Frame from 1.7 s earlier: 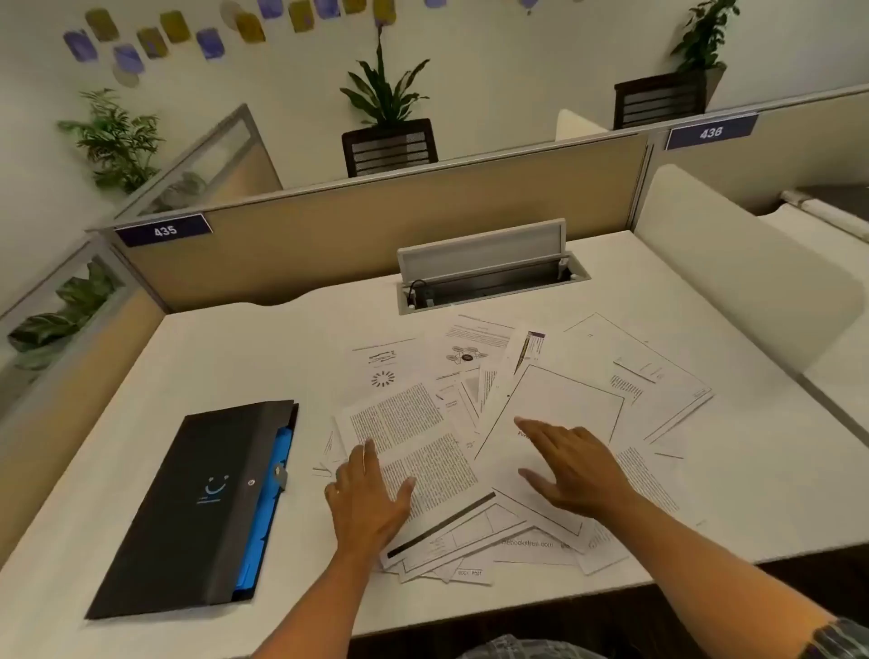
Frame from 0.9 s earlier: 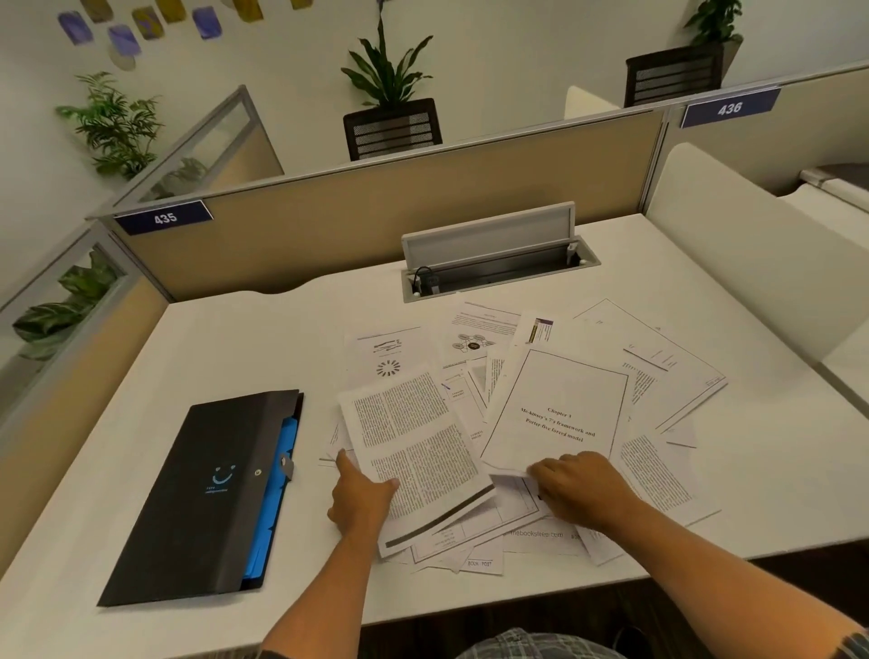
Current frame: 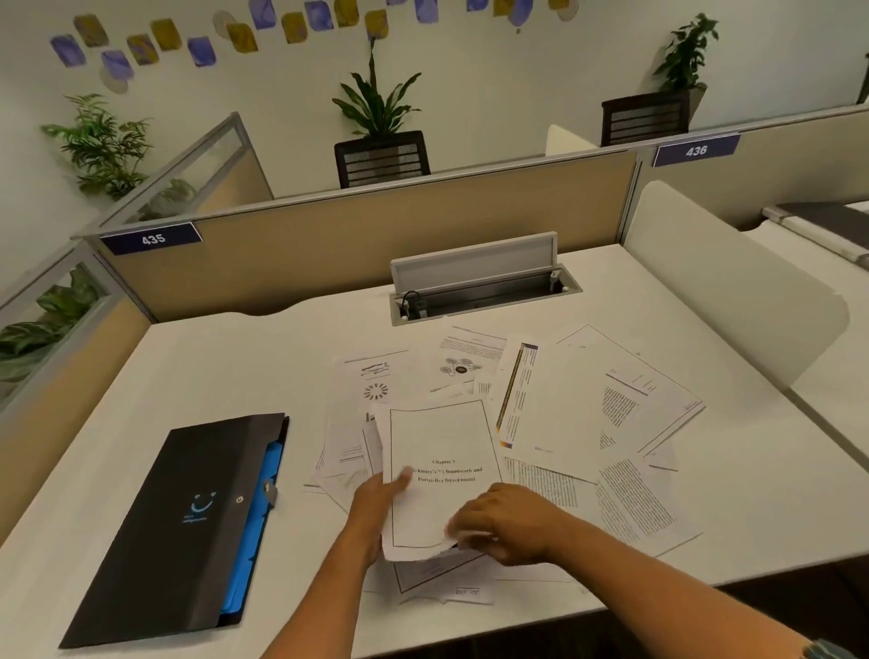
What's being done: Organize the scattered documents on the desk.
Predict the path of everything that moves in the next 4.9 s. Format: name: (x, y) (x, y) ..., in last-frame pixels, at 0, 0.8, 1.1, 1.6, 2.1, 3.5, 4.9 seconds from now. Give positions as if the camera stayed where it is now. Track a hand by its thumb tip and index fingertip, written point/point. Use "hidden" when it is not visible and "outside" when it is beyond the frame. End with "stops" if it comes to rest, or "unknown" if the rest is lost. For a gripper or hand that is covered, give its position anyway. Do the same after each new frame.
bordered chapter title page: (443, 473) (449, 446) (446, 435) (438, 441) (417, 443) hidden hidden
sheet with yellow and purple stripe: (554, 405) (554, 405) (554, 405) (554, 405) (546, 395) (420, 454) (433, 447)
two-column text sheet with black bar: (546, 486) (546, 486) (546, 486) (546, 486) (546, 486) (546, 486) (533, 448)
left hand: (410, 469)/(417, 473) (404, 459)/(413, 437) (410, 455)/(414, 432) (411, 455)/(403, 441) (391, 456)/(343, 413) (393, 467)/(393, 454) (398, 445)/(384, 425)
right hand: (461, 544)/(445, 525) (478, 416)/(476, 416) (477, 415)/(478, 407) (479, 457)/(478, 424) (523, 464)/(526, 426) (457, 472)/(452, 444) (542, 472)/(593, 443)

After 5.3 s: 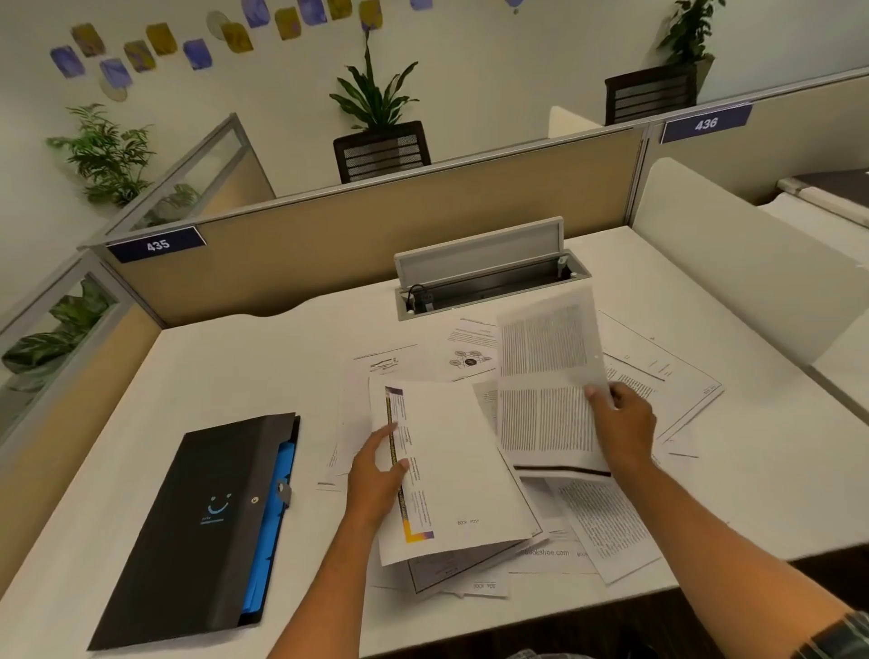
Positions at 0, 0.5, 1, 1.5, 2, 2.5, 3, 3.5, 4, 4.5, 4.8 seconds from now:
sheet with yellow and purple stripe: (448, 465) (423, 492) hidden hidden hidden hidden hidden hidden hidden hidden hidden
two-column text sheet with black bar: (550, 383) (484, 410) (466, 437) (458, 407) (455, 413) (445, 441) (445, 458) hidden hidden hidden hidden
two-column text sheet with black bar: (600, 503) (600, 503) (600, 503) (600, 503) (600, 503) (592, 463) (550, 355) (490, 444) (480, 423) (469, 419) (441, 417)
exam question sheet: hidden hidden hidden hidden hidden hidden hidden (580, 418) (580, 418) (580, 418) (546, 439)
left hand: (406, 464)/(393, 423) (401, 423)/(421, 420) (411, 427)/(420, 407) (423, 415)/(410, 384) (432, 434)/(425, 424) (423, 441)/(395, 405) (414, 457)/(423, 427) (439, 435)/(436, 416) (427, 426)/(389, 378) (439, 455)/(427, 442) (409, 432)/(404, 429)
right hand: (591, 387)/(592, 393) (525, 410)/(528, 410) (495, 425)/(489, 407) (500, 395)/(505, 373) (524, 416)/(542, 401) (604, 442)/(641, 436) (573, 352)/(577, 353) (498, 420)/(508, 408) (492, 412)/(496, 391) (486, 441)/(485, 427) (542, 450)/(591, 430)

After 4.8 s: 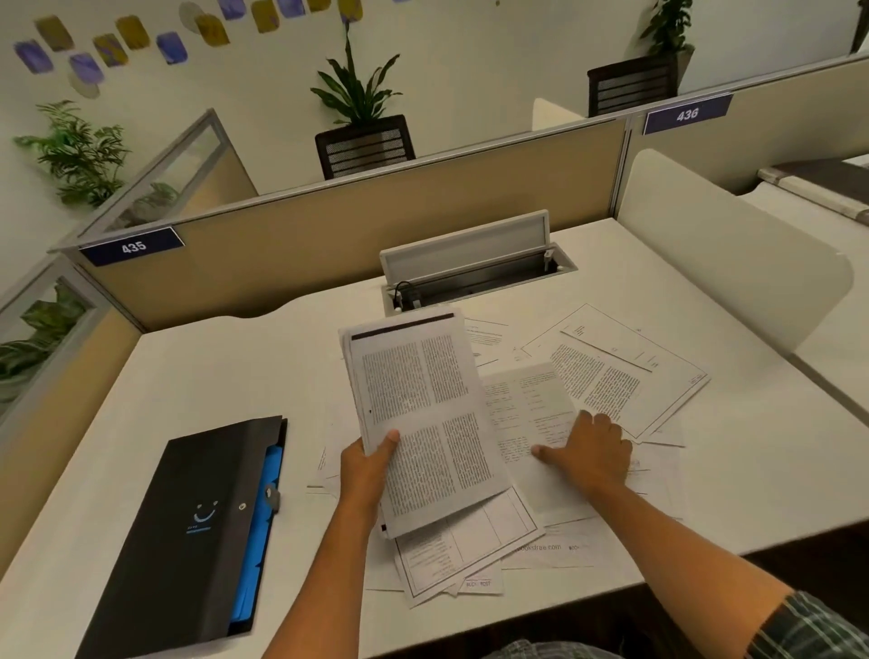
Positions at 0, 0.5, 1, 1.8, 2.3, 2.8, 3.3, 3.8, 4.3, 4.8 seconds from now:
two-column text sheet with black bar: (424, 421) (431, 451) (440, 433) hidden hidden hidden hidden hidden hidden hidden
exam question sheet: (535, 435) (542, 425) (528, 354) (493, 397) (517, 383) (531, 384) (586, 360) hidden hidden hidden
sheet with printed table: (464, 541) (464, 541) (464, 541) (464, 541) (450, 502) (450, 497) (407, 398) (460, 409) (449, 397) (420, 409)
left hand: (397, 432)/(392, 429) (397, 457)/(378, 439) (407, 433)/(395, 410) (470, 420)/(459, 400) (425, 480)/(358, 480) (413, 477)/(391, 477) (370, 406)/(370, 396) (420, 398)/(405, 394) (412, 397)/(391, 393) (387, 416)/(388, 403)
right hand: (532, 445)/(580, 423) (568, 416)/(575, 426) (568, 368)/(572, 367) (519, 413)/(517, 376) (546, 397)/(551, 389) (559, 397)/(564, 389) (605, 374)/(615, 368) (506, 408)/(506, 402) (485, 402)/(496, 377) (481, 401)/(485, 375)

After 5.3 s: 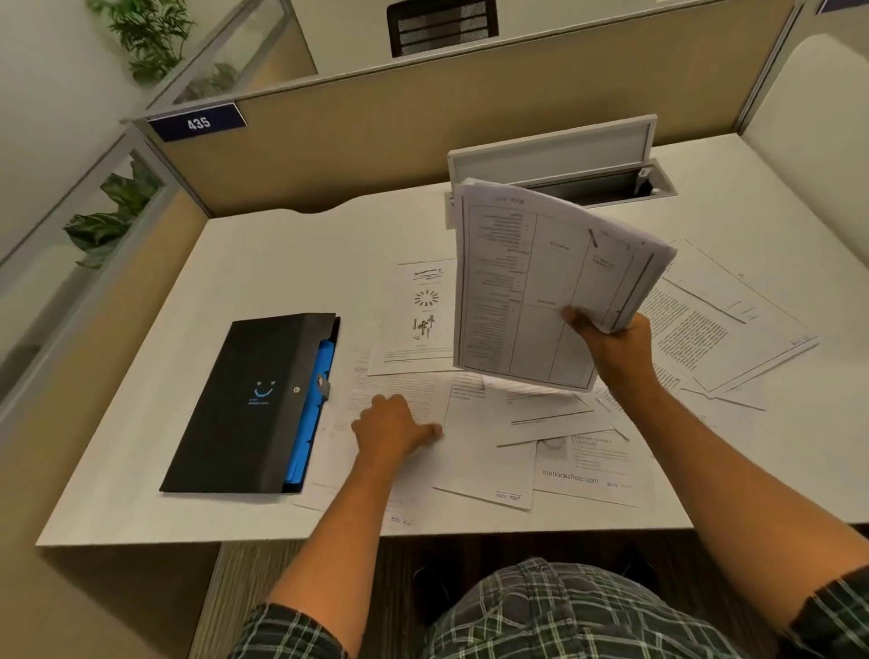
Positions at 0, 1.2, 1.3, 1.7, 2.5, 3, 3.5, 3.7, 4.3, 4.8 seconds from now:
sheet with printed table: (546, 288) (572, 283) (580, 274) (579, 294) (606, 266) hidden hidden hidden hidden hidden
letter with slice logo: (373, 455) (365, 435) (358, 421) (429, 254) (504, 336) (521, 306) (505, 298) (503, 297) (534, 291) (556, 288)
sheet with three illustrations: (424, 306) (424, 306) (424, 306) (424, 306) (424, 306) (424, 306) (424, 306) (424, 306) (424, 306) (369, 188)
left hand: (442, 428)/(399, 414) (426, 413)/(425, 406) (426, 399)/(423, 397) (447, 310)/(413, 273) (489, 316)/(391, 267) (482, 297)/(462, 284) (477, 311)/(465, 299) (475, 310)/(462, 294) (450, 339)/(415, 323) (427, 344)/(416, 329)
right hand: (566, 309)/(581, 290) (589, 301)/(603, 285) (598, 293)/(612, 282) (595, 304)/(611, 296) (554, 331)/(548, 310) (594, 272)/(555, 272) (575, 331)/(566, 292) (553, 337)/(566, 298) (573, 313)/(580, 303) (590, 315)/(601, 305)

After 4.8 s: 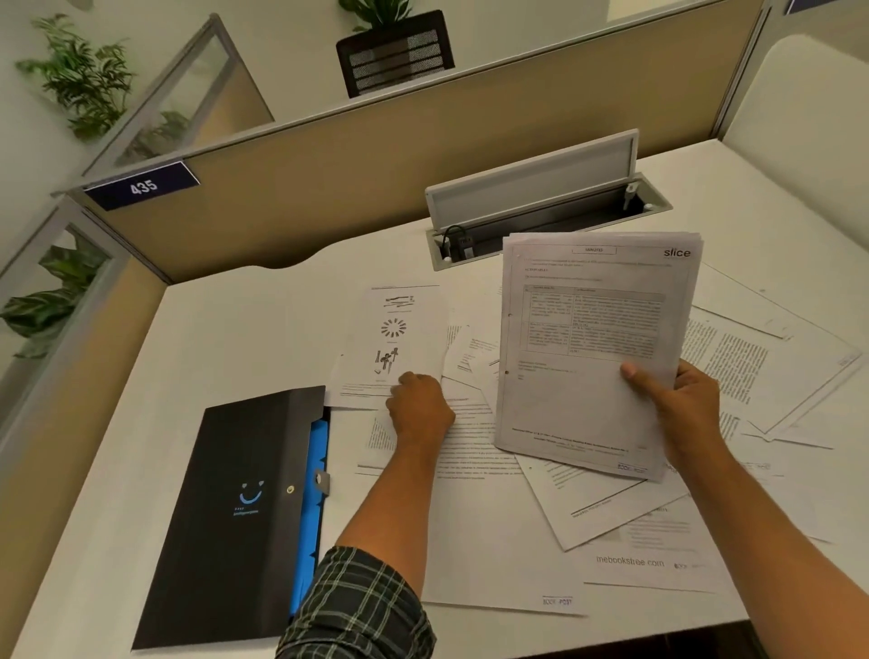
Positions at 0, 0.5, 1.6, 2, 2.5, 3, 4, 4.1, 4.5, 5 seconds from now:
letter with slice logo: (595, 353) (563, 370) hidden hidden hidden hidden hidden hidden hidden hidden
sheet with three illustrations: (392, 337) (415, 287) (533, 384) (524, 399) (498, 429) (517, 449) hidden hidden hidden hidden
two-column text sheet with thin header line: (722, 367) (722, 367) (722, 367) (722, 367) (695, 377) (597, 345) (546, 415) (539, 423) (519, 401) (480, 428)
single-column text sheet: (591, 500) (591, 500) (591, 500) (591, 500) (591, 500) (591, 500) (591, 500) (591, 500) (591, 500) (623, 437)
left hand: (434, 409)/(419, 393) (430, 327)/(401, 298) (492, 402)/(465, 369) (491, 415)/(476, 404) (459, 425)/(438, 405) (466, 442)/(433, 395) (529, 440)/(505, 397) (524, 457)/(501, 417) (485, 412)/(471, 407) (442, 434)/(426, 422)
right hand: (626, 367)/(635, 353) (597, 368)/(602, 355) (586, 400)/(570, 357) (571, 446)/(574, 389) (627, 442)/(628, 418) (595, 435)/(561, 418) (601, 397)/(612, 379) (595, 417)/(601, 393) (633, 449)/(691, 421) (634, 453)/(666, 439)

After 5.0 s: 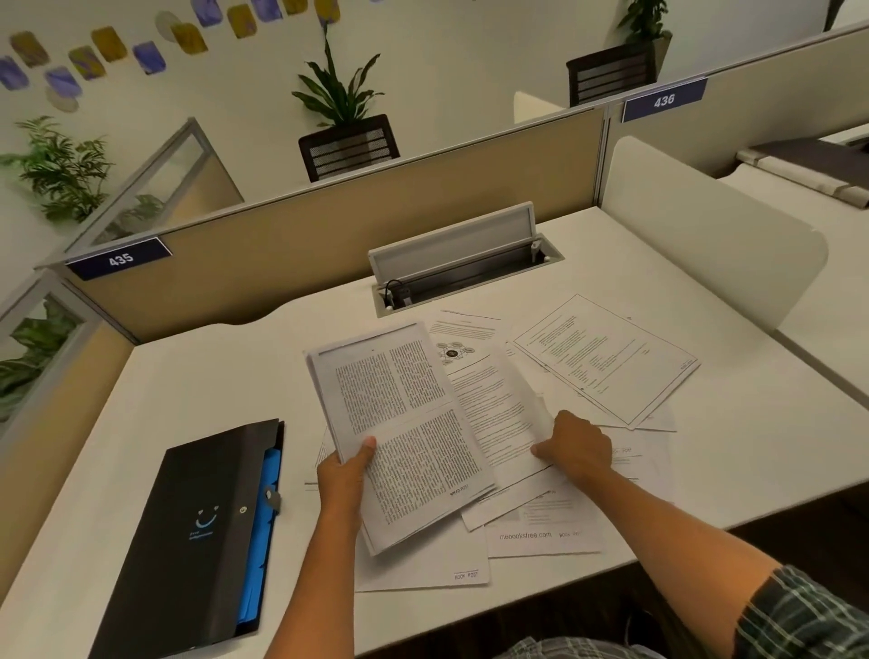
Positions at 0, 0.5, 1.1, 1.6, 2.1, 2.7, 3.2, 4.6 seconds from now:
single-column text sheet: (500, 421) (506, 316) (447, 411) (449, 379) (454, 388) (437, 410) (456, 428) hidden
bordered sheet with short text lines: (606, 357) (606, 357) (606, 357) (606, 357) (606, 357) (612, 342) (521, 316) (450, 391)
left hand: (372, 441)/(362, 436) (362, 449)/(351, 444) (393, 419)/(399, 415) (421, 405)/(412, 388) (425, 411)/(412, 404) (403, 421)/(388, 416) (415, 433)/(403, 420) (431, 434)/(416, 412)
right hand: (532, 447)/(557, 435) (562, 347)/(560, 349) (490, 399)/(509, 398) (481, 393)/(483, 369) (535, 413)/(519, 384) (619, 398)/(620, 364) (500, 378)/(489, 369) (481, 429)/(481, 399)

